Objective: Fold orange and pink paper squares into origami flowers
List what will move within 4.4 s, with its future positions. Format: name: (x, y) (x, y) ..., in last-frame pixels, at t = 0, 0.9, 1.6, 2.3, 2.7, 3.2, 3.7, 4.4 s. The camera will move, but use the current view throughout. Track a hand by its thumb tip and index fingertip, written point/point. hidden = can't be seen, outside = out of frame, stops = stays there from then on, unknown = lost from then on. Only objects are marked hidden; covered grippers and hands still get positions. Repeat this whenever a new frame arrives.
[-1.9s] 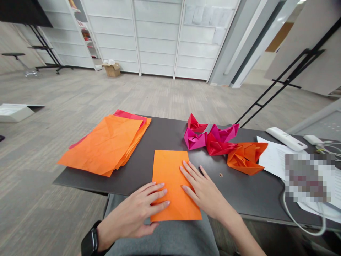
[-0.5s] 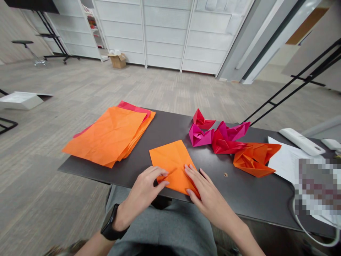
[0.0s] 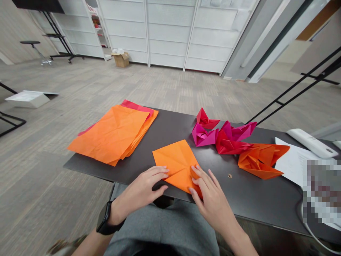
folded orange paper sheet: (177, 166) (178, 164) (177, 165) (183, 169) (178, 166) (182, 176) (185, 186) (191, 182)
left hand: (164, 186)/(172, 177) (159, 187)/(170, 182) (167, 194)/(177, 185) (175, 205)/(187, 189) (168, 184)/(188, 186) (177, 207)/(193, 198) (155, 203)/(181, 204) (184, 184)/(192, 177)
right hand: (192, 188)/(190, 183) (189, 192)/(184, 173) (190, 192)/(187, 177) (206, 214)/(202, 192) (204, 204)/(203, 186) (194, 213)/(191, 190) (197, 216)/(192, 191) (195, 214)/(192, 188)

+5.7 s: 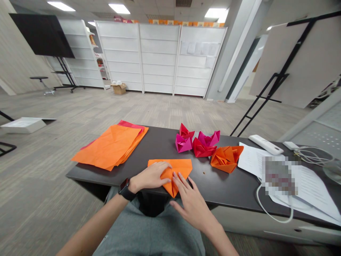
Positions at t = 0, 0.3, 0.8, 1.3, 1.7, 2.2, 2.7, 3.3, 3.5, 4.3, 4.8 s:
left hand: (168, 181)/(172, 171) (154, 193)/(156, 196) (168, 195)/(170, 194) (169, 182)/(176, 180) (171, 181)/(174, 165) (167, 179)/(170, 167) (153, 195)/(162, 199) (169, 181)/(174, 177) (171, 178)/(175, 171) (169, 175)/(172, 171) (169, 187)/(171, 175)
right hand: (172, 201)/(172, 179) (174, 200)/(171, 182) (177, 201)/(169, 186) (176, 203)/(170, 183) (177, 203)/(168, 186) (178, 202)/(170, 182) (178, 201)/(171, 182) (178, 204)/(169, 189) (177, 205)/(170, 191) (178, 209)/(170, 186) (178, 198)/(171, 182)

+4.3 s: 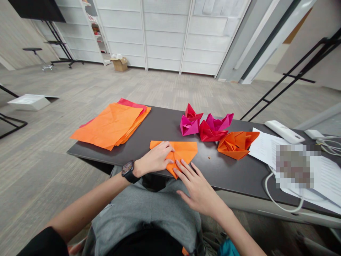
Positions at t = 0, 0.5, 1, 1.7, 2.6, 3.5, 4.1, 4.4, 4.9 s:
folded orange paper sheet: (175, 155) (174, 154) (172, 153) (173, 154) (172, 152) (171, 150) stops
left hand: (172, 158)/(176, 154) (171, 170)/(174, 158) (171, 169)/(173, 158) (171, 168)/(174, 159) (169, 165)/(174, 156) (170, 164)/(172, 151) (167, 175)/(175, 169) (168, 179)/(177, 170) (169, 181)/(177, 171)
right hand: (180, 190)/(172, 169) (180, 181)/(174, 165) (180, 165)/(173, 155) (177, 153)/(177, 154) (177, 150)/(178, 152) (177, 156)/(172, 150) (178, 156)/(172, 150) (178, 157)/(172, 149) (176, 163)/(169, 152)

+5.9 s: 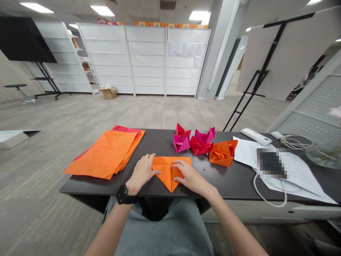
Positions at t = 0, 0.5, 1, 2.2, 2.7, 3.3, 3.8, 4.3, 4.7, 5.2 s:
folded orange paper sheet: (171, 171) (172, 170) (170, 171) (167, 168) (167, 167) (169, 167) (170, 169) (171, 174) (170, 173) (169, 180)
left hand: (158, 169)/(157, 156) (159, 171)/(159, 173) (148, 172)/(153, 165) (154, 175)/(160, 170) (152, 175)/(159, 170) (153, 176)/(160, 167) (157, 184)/(161, 170) unknown
right hand: (174, 178)/(171, 165) (177, 176)/(177, 171) (179, 177)/(174, 173) (175, 168)/(169, 156) (169, 171)/(163, 166) (170, 178)/(164, 167) (187, 186)/(184, 169) (194, 176)/(191, 170) (192, 175)/(184, 173) (188, 201)/(182, 184)

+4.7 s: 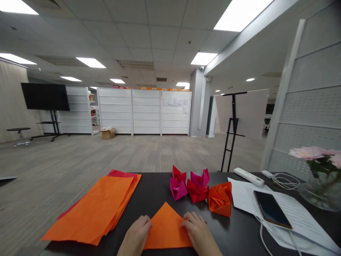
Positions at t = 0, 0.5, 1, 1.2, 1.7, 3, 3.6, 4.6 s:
folded orange paper sheet: (167, 230) (166, 240) (165, 229) (164, 228) (165, 226) (167, 223) (164, 235) (168, 215)
left hand: (144, 232)/(152, 230) outside/(149, 254) (141, 235)/(143, 230) (140, 235)/(146, 231) (143, 250)/(154, 235) (160, 228)/(164, 231) (151, 241)/(162, 235) (145, 224)/(148, 216)
right hand: (192, 231)/(183, 229) outside/(181, 245) (189, 230)/(185, 224) (191, 231)/(184, 227) outside/(165, 232) (186, 230)/(183, 221) (184, 230)/(181, 235) (185, 224)/(184, 231)

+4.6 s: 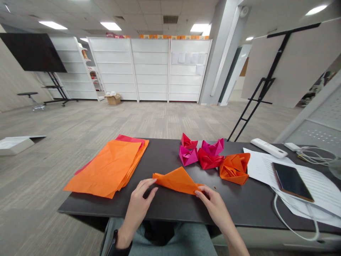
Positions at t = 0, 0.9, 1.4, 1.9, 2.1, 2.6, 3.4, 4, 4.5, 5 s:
left hand: (155, 187)/(157, 181) (155, 188)/(156, 184) (155, 188)/(155, 190) (155, 188)/(156, 189) (155, 188)/(156, 191) (158, 185)/(157, 190) (155, 184)/(155, 179) (154, 188)/(157, 187) (154, 201)/(158, 192) (158, 201)/(159, 189)

